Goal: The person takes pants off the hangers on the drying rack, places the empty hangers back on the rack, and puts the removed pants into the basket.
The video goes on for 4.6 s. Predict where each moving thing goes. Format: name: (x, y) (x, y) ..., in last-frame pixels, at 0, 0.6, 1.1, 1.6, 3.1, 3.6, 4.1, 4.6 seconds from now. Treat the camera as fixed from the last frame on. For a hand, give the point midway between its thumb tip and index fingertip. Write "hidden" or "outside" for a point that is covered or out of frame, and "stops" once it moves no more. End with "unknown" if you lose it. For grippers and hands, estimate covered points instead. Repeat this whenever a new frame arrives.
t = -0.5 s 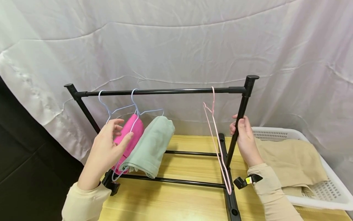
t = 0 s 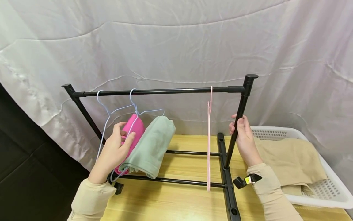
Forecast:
light green folded pants: (151, 147) (151, 144) (153, 144) (155, 136) (165, 166) (166, 171) (167, 172) (172, 170)
blue wire hanger: (137, 117) (137, 116) (139, 117) (139, 110) (153, 136) (156, 141) (158, 143) (159, 141)
left hand: (132, 127) (136, 135) (135, 136) (135, 132) (145, 165) (149, 170) (150, 172) (152, 171)
right hand: (237, 118) (237, 119) (237, 119) (236, 119) (236, 146) (209, 167) (193, 167) (186, 166)

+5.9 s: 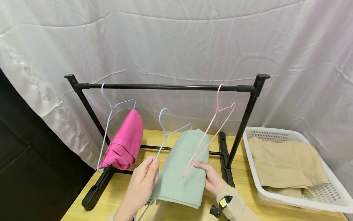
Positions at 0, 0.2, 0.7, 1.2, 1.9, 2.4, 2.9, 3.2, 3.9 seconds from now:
light green folded pants: (183, 169) (184, 169) (184, 168) (185, 167) (191, 169) (190, 174) (193, 175) (196, 173) (210, 178)
blue wire hanger: (166, 139) (167, 139) (166, 136) (168, 139) (162, 141) (157, 138) (157, 134) stops
left hand: (159, 166) (161, 165) (160, 161) (162, 161) (157, 160) (152, 157) (151, 152) stops
right hand: (193, 161) (194, 160) (195, 158) (198, 157) (206, 161) (209, 169) (211, 173) (215, 173) (222, 174)

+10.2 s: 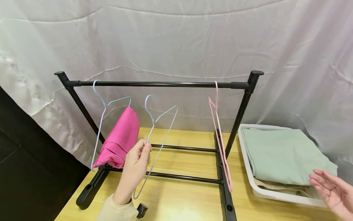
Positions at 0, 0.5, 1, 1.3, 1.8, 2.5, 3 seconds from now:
blue wire hanger: (154, 125) (156, 122) (156, 118) (159, 115) (162, 110) (169, 99) hidden
left hand: (152, 148) (153, 146) (155, 142) (158, 138) (160, 134) (167, 121) unknown
right hand: (321, 170) (301, 134) (251, 109) (242, 111) stops

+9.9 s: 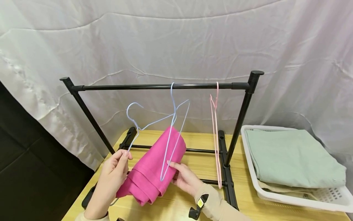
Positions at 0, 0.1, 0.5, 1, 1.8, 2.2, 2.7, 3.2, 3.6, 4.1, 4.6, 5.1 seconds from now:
bright pink folded pants: (156, 166) (157, 167) (160, 165) (161, 165) (169, 164) (172, 167) (175, 167) (175, 167) (178, 169) (182, 171) (180, 172) (183, 170)
blue wire hanger: (139, 131) (139, 131) (140, 131) (138, 132) (136, 135) (136, 133) (142, 134) (153, 141) (152, 143) (151, 145) (145, 143) (143, 141)
left hand: (131, 155) (132, 155) (134, 155) (134, 155) (133, 155) (130, 153) (137, 155) (150, 161) (148, 161) (147, 162) (142, 160) (141, 157)
right hand: (168, 162) (169, 160) (170, 155) (171, 152) (180, 152) (183, 155) (187, 157) (185, 155) (192, 158) (200, 161) (200, 162) (203, 163)

